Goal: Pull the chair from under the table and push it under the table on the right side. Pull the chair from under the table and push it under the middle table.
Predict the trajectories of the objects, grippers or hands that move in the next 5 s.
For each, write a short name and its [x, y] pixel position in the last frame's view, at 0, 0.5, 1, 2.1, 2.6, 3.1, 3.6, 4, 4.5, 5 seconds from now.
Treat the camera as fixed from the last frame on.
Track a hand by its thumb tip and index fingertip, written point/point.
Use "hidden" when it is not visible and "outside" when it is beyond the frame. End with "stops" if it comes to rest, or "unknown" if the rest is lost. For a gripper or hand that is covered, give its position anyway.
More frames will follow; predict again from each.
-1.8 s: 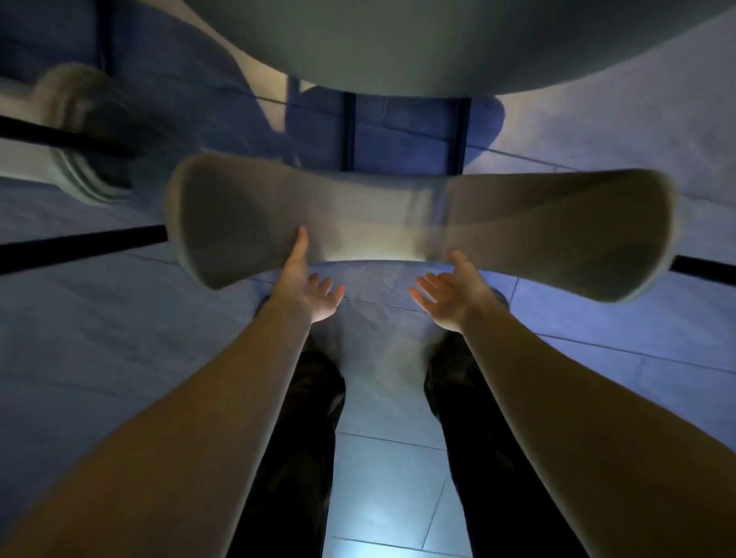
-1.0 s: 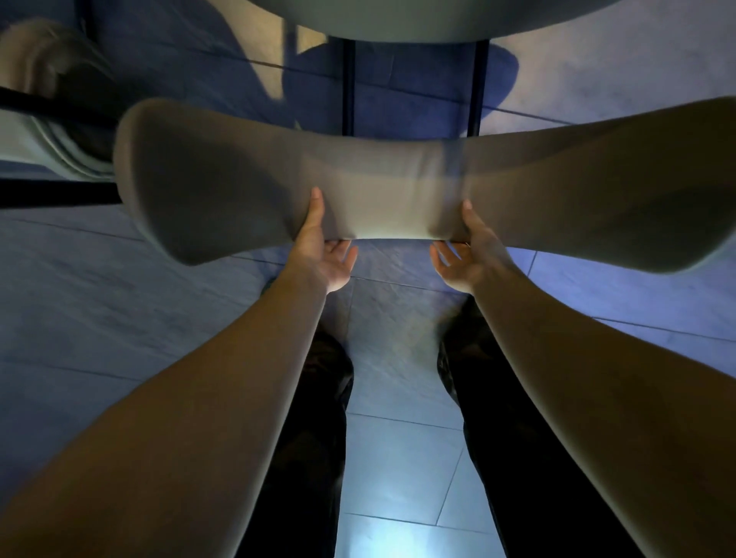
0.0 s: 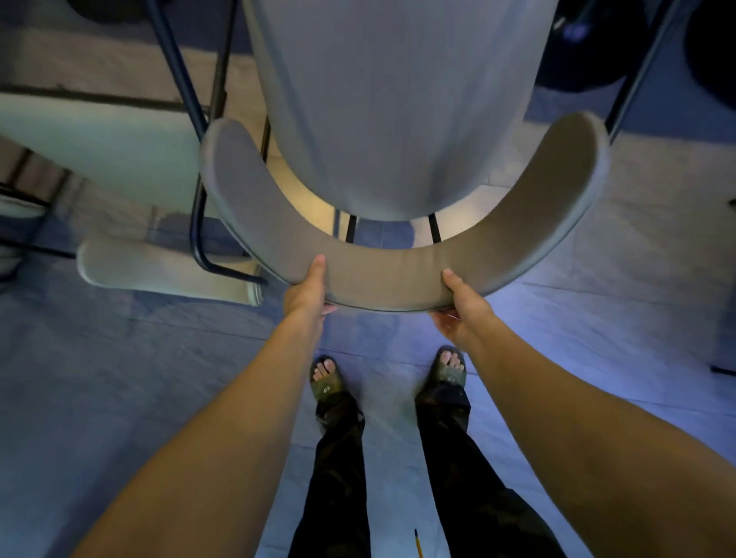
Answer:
beige padded chair with black metal frame: [397, 161] [406, 96] [411, 96] [421, 81] [424, 87] [479, 105] stops
beige padded chair with black metal frame: [121, 167] [121, 167] [121, 167] [121, 167] [121, 167] [121, 167] [121, 167] [121, 167] [121, 167] [154, 255]
left hand: [322, 254]/[313, 274] [316, 184]/[306, 206] [326, 143]/[320, 157] [336, 27]/[322, 53] [336, 14]/[328, 59] [112, 24]/[159, 77] [53, 178]/[58, 186] [130, 249]/[143, 267] [167, 267]/[178, 284] [176, 268]/[186, 282]
right hand: [441, 268]/[443, 288] [469, 210]/[474, 229] [489, 163]/[486, 183] [516, 52]/[503, 78] [512, 51]/[506, 71] [228, 30]/[227, 105] [145, 179]/[128, 184] [209, 260]/[192, 263] [218, 279]/[226, 301] [225, 277]/[229, 292]

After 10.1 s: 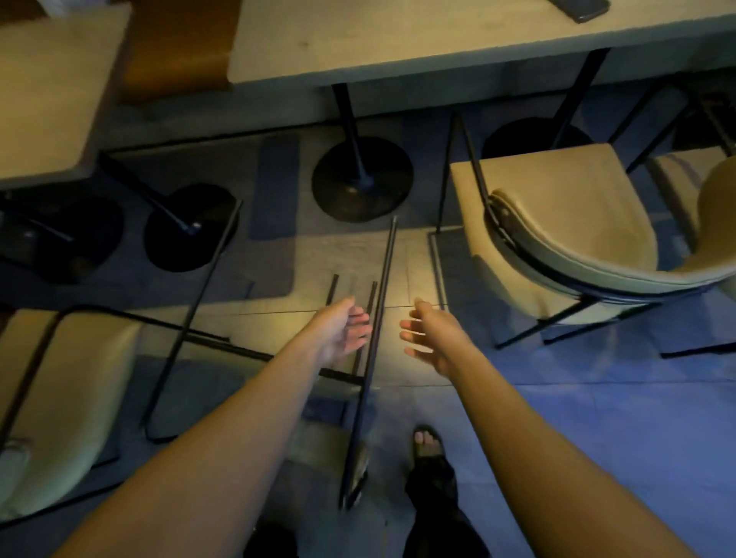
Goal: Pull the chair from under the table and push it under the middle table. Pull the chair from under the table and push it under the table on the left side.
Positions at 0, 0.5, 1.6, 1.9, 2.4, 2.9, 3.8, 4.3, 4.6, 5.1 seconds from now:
beige padded chair with black metal frame: [259, 362] [259, 362] [259, 362] [316, 433] [320, 432] [314, 366] [299, 273] [304, 244] [311, 224] [318, 206]
left hand: [348, 302]/[359, 314] [214, 410]/[219, 417] [277, 432]/[282, 445] [282, 432]/[289, 442] [278, 432]/[286, 445] [250, 416]/[261, 430] [226, 356]/[228, 365] [233, 306]/[239, 317] [240, 269]/[246, 279] [252, 233]/[256, 245]
right hand: [411, 305]/[398, 319] [300, 395]/[289, 407] [323, 449]/[322, 461] [325, 450]/[321, 458] [324, 451]/[318, 460] [308, 435]/[310, 449] [305, 379]/[300, 400] [313, 328]/[310, 335] [319, 283]/[314, 296] [326, 245]/[336, 255]

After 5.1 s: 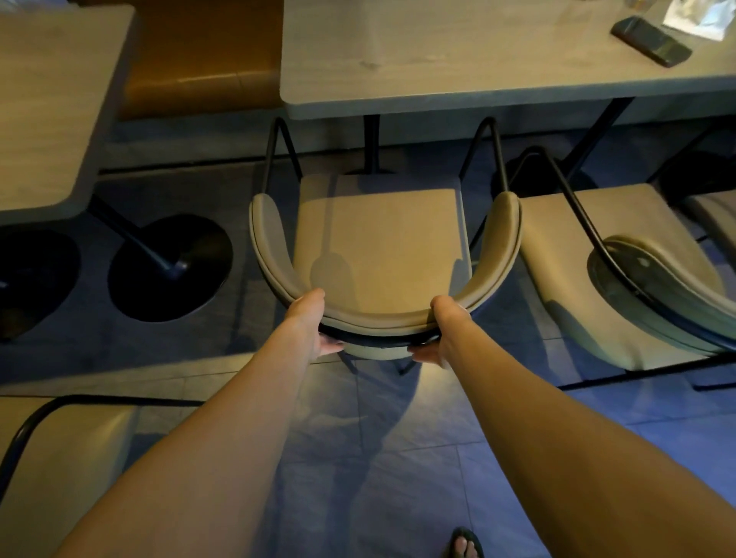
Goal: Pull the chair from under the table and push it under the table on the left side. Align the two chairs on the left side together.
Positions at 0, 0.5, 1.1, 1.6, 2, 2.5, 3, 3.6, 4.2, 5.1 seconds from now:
beige padded chair with black metal frame: [383, 253] [388, 243] [387, 243] [391, 253] [402, 269] [406, 278] [408, 282] [407, 281] [421, 271] [439, 267]
left hand: [328, 295]/[323, 308] [330, 277]/[323, 290] [329, 277]/[324, 289] [353, 294]/[345, 308] [368, 317]/[363, 332] [378, 329]/[372, 346] [377, 327]/[370, 344] [387, 324]/[378, 341] [600, 310]/[572, 343] [733, 271]/[699, 297]
right hand: [427, 308]/[431, 318] [425, 289]/[435, 299] [422, 293]/[431, 302] [446, 302]/[451, 313] [463, 323]/[463, 335] [469, 336]/[473, 349] [467, 335]/[471, 347] [498, 329]/[493, 335] outside/[735, 321] outside

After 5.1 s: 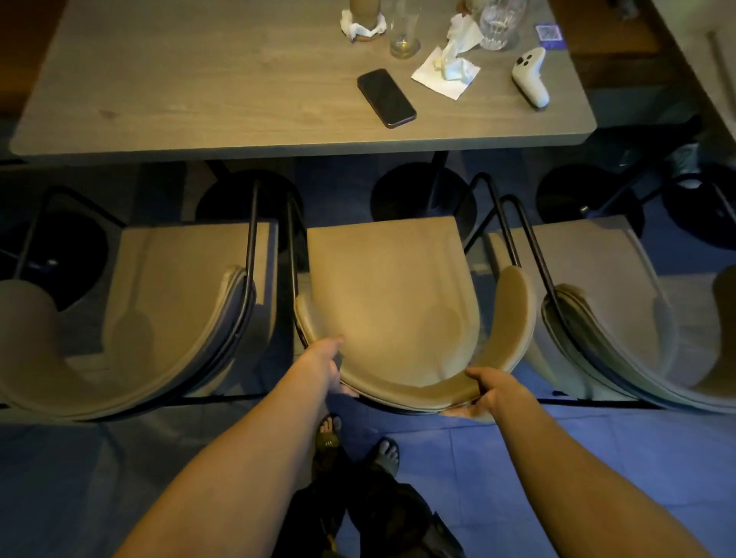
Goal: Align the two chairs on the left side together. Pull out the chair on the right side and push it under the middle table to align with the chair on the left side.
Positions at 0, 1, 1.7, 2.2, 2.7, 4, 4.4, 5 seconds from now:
beige padded chair with black metal frame: [397, 311] [373, 295] [376, 304] [375, 302] stops
beige padded chair with black metal frame: [167, 311] [167, 311] [167, 311] [167, 311] [163, 309] [191, 318] [197, 319] [188, 279]
left hand: [347, 341]/[341, 355] [307, 319]/[306, 324] [307, 331]/[301, 334] [303, 328]/[301, 338] [210, 302]/[208, 303] [236, 311]/[222, 297] [236, 308]/[223, 296] [249, 299]/[259, 305]
right hand: [464, 373]/[463, 380] [415, 347]/[407, 352] [417, 361]/[410, 365] [413, 363]/[417, 368] [380, 357]/[411, 352] [265, 330]/[278, 320] [269, 329]/[282, 325] [326, 302]/[325, 306]

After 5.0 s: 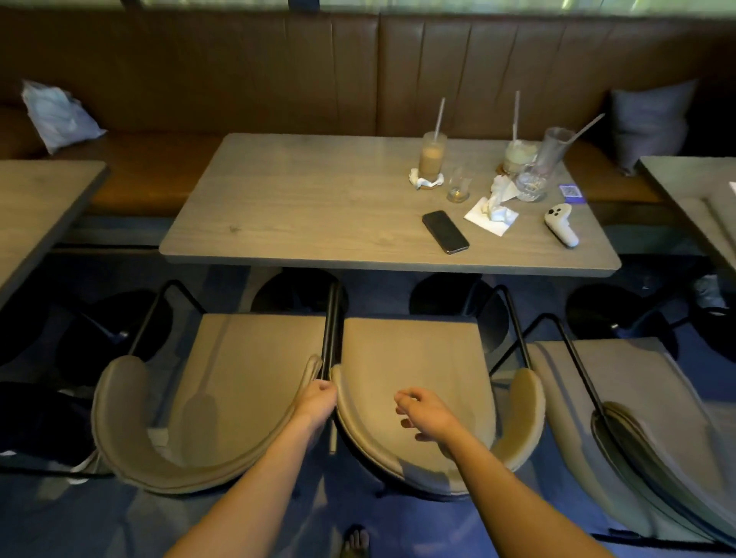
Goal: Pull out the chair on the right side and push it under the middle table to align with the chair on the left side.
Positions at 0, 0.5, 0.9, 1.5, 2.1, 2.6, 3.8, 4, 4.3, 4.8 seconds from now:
beige padded chair with black metal frame: [633, 426] [633, 426] [633, 426] [633, 426] [629, 429] [617, 420] [583, 405] [584, 405] [587, 399] [594, 401]
left hand: [338, 388]/[347, 394] [577, 479]/[590, 492] [707, 496]/[717, 513] outside/[702, 490] [710, 480]/[676, 489] [679, 469]/[646, 462] [623, 433]/[599, 433] [626, 432]/[600, 431] [622, 429]/[608, 435] [548, 389]/[522, 384]
right hand: [404, 396]/[400, 400] [724, 517]/[705, 524] outside outside outside outside outside outside outside [594, 430]/[585, 408]

